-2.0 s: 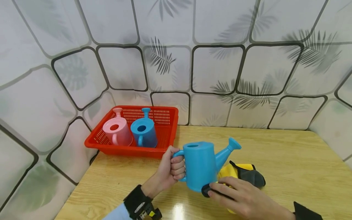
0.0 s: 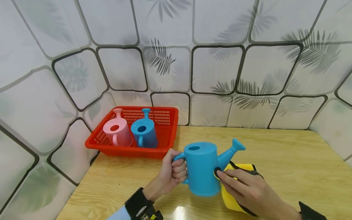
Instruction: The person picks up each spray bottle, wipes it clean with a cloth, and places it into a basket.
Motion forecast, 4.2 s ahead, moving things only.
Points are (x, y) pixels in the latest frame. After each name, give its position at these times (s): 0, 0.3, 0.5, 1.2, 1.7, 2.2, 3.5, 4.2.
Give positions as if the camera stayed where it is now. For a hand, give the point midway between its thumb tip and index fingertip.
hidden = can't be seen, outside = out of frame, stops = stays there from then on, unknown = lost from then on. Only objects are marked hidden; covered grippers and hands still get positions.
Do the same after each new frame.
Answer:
blue watering can: (202, 169) (200, 167) (198, 164) (200, 164) (206, 175) (201, 171) (203, 170) (203, 173)
yellow and dark grey cloth: (235, 191) (237, 184) (237, 184) (236, 190) (237, 194) (241, 184) (236, 194) (238, 192)
right hand: (220, 182) (220, 187) (221, 188) (224, 185) (227, 175) (238, 161) (223, 173) (228, 167)

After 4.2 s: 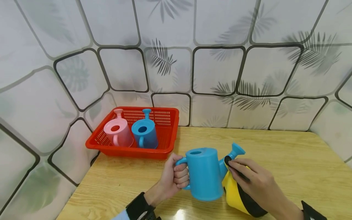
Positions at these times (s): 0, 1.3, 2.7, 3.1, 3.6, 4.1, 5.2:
blue watering can: (204, 174) (202, 157) (201, 155) (202, 155) (200, 155) stops
yellow and dark grey cloth: (240, 193) (240, 188) (242, 179) (241, 178) (235, 193) (238, 193) (239, 185)
left hand: (179, 164) (179, 157) (178, 157) (178, 157) (177, 157) stops
right hand: (230, 168) (232, 163) (203, 192) (205, 189) (218, 174) (225, 169) (211, 179)

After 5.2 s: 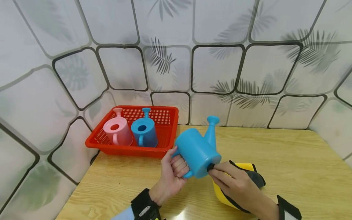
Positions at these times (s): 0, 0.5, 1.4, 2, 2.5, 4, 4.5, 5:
blue watering can: (198, 153) (198, 153) (197, 152) (197, 153) (197, 154) (201, 157) (206, 165) (206, 166)
yellow and dark grey cloth: (238, 183) (240, 177) (239, 177) (236, 193) (237, 194) hidden (222, 150) (243, 155)
left hand: (174, 155) (174, 155) (173, 154) (174, 155) (174, 156) (183, 164) (188, 167) (189, 170)
right hand: (210, 178) (201, 188) (205, 184) (219, 170) (221, 171) unknown

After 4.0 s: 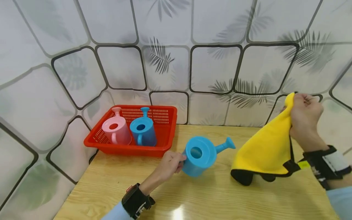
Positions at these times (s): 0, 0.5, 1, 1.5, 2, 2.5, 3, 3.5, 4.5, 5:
blue watering can: (200, 156) (204, 164) (204, 165) (205, 167) (207, 171) (207, 168) (203, 166) (203, 166) (206, 170) (206, 169)
yellow and dark grey cloth: hidden (220, 148) (241, 154) (243, 157) (261, 166) (229, 166) (242, 155) (241, 156) (239, 175) (231, 167)
left hand: (182, 162) (186, 166) (187, 168) (188, 170) (189, 171) (188, 171) (187, 169) (186, 169) stops

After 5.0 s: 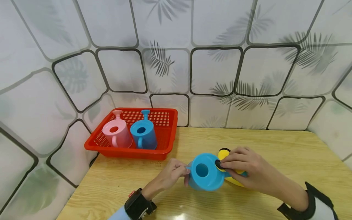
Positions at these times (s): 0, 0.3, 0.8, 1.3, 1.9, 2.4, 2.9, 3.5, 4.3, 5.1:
blue watering can: (207, 172) (206, 170) (204, 172) (206, 174) (209, 175) (209, 175) (206, 170) (206, 171) (209, 179) (208, 178)
yellow and dark grey cloth: (232, 171) (241, 159) (238, 159) (254, 167) (249, 159) (247, 161) (237, 165) (237, 164) (248, 163) (234, 172)
left hand: (186, 175) (186, 174) (190, 185) (191, 193) (193, 191) (193, 190) (191, 187) (190, 188) (193, 194) (191, 194)
right hand: (223, 171) (221, 186) (225, 183) (253, 130) (200, 155) (199, 161) (202, 194) (202, 196) (204, 167) (212, 156)

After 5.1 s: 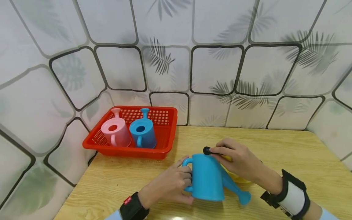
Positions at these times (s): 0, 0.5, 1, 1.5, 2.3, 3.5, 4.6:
yellow and dark grey cloth: (234, 172) (227, 166) (238, 165) (239, 168) (230, 161) (233, 176) (235, 166)
right hand: (212, 155) (210, 166) (207, 189) (208, 202) (212, 180) (216, 161) (215, 200)

